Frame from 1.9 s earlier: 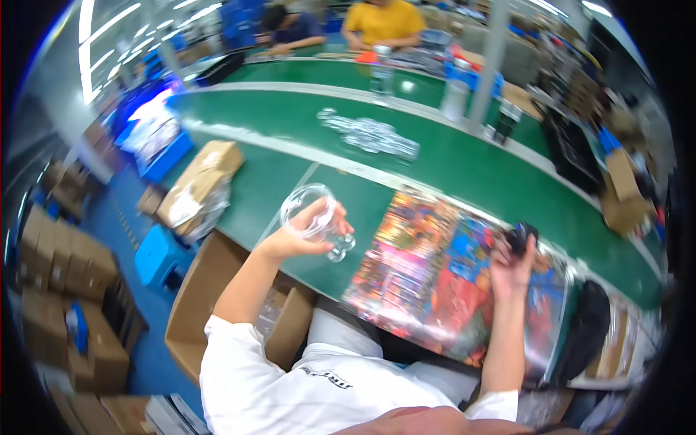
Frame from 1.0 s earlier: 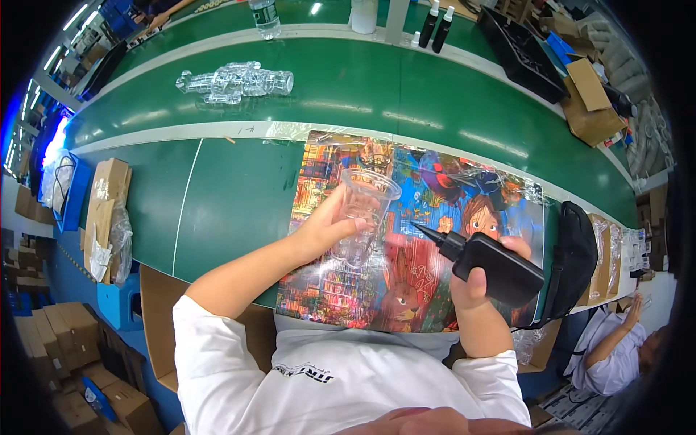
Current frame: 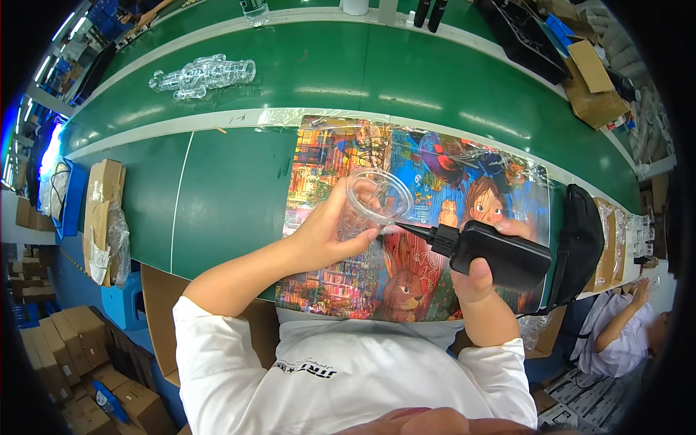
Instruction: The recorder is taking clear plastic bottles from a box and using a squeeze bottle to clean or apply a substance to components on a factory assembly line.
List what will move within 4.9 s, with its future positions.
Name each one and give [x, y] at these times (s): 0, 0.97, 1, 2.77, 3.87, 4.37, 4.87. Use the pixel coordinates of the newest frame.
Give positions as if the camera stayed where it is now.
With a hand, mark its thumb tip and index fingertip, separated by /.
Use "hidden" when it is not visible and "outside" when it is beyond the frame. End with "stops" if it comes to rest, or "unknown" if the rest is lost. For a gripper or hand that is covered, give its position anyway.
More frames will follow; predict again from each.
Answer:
clear plastic cup-shaped part: [372, 204] [371, 204] [371, 204] [361, 216] [363, 240] [364, 253] [365, 269]
left hand: [371, 235]/[373, 186] [371, 237]/[368, 185] [371, 237]/[368, 185] [355, 252]/[365, 197] [353, 272]/[369, 223] [362, 290]/[378, 240] [362, 296]/[375, 263]
right hand: [466, 268]/[502, 228] [474, 263]/[501, 223] [472, 263]/[501, 224] [479, 251]/[512, 219] [478, 254]/[510, 222] [477, 258]/[500, 223] [476, 261]/[496, 222]

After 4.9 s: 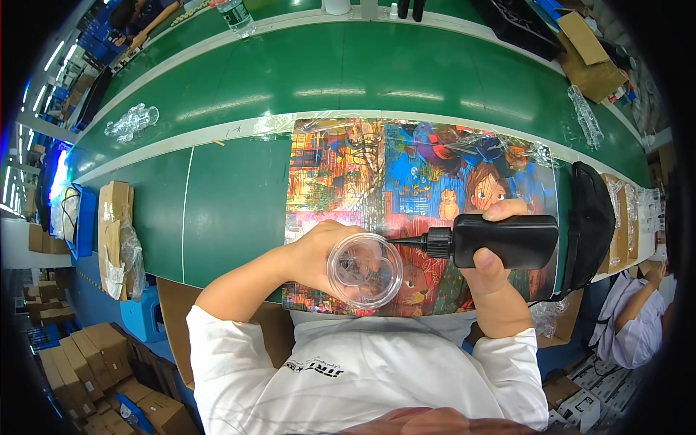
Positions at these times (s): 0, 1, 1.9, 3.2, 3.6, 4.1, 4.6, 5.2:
clear plastic cup-shaped part: [363, 269] [371, 280] [375, 291] [381, 270] [378, 251] [373, 236] [369, 229] [369, 227]
black squeeze bottle with nozzle: [496, 241] [491, 241] [482, 232] [486, 255] [494, 235] [481, 269] [480, 272] [478, 273]
left hand: [362, 296]/[372, 262] [365, 300]/[378, 267] [367, 309]/[380, 277] [375, 281]/[382, 247] [373, 262]/[375, 231] [365, 247]/[369, 217] [361, 237]/[363, 212] [363, 235]/[361, 212]
right hand: [473, 255]/[493, 211] [470, 255]/[489, 211] [470, 250]/[467, 205] [456, 274]/[465, 227] [481, 250]/[499, 206] [441, 283]/[474, 241] [441, 286]/[469, 247] [440, 288]/[466, 250]

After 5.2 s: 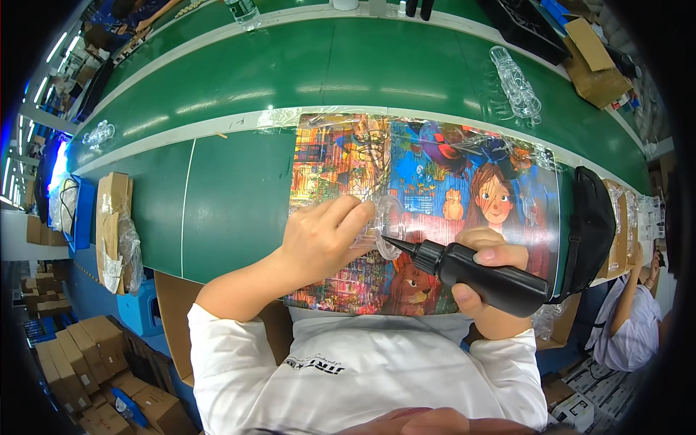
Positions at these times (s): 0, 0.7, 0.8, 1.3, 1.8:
clear plastic cup-shaped part: [374, 226] [373, 220] [372, 219] [368, 214] [363, 207]
left hand: [367, 234]/[367, 211] [367, 233]/[363, 204] [368, 234]/[362, 203] [367, 237]/[359, 197] [363, 231]/[354, 191]
right hand: [446, 292]/[475, 255] [445, 298]/[470, 263] [445, 298]/[470, 264] [445, 298]/[471, 265] [455, 284]/[489, 243]

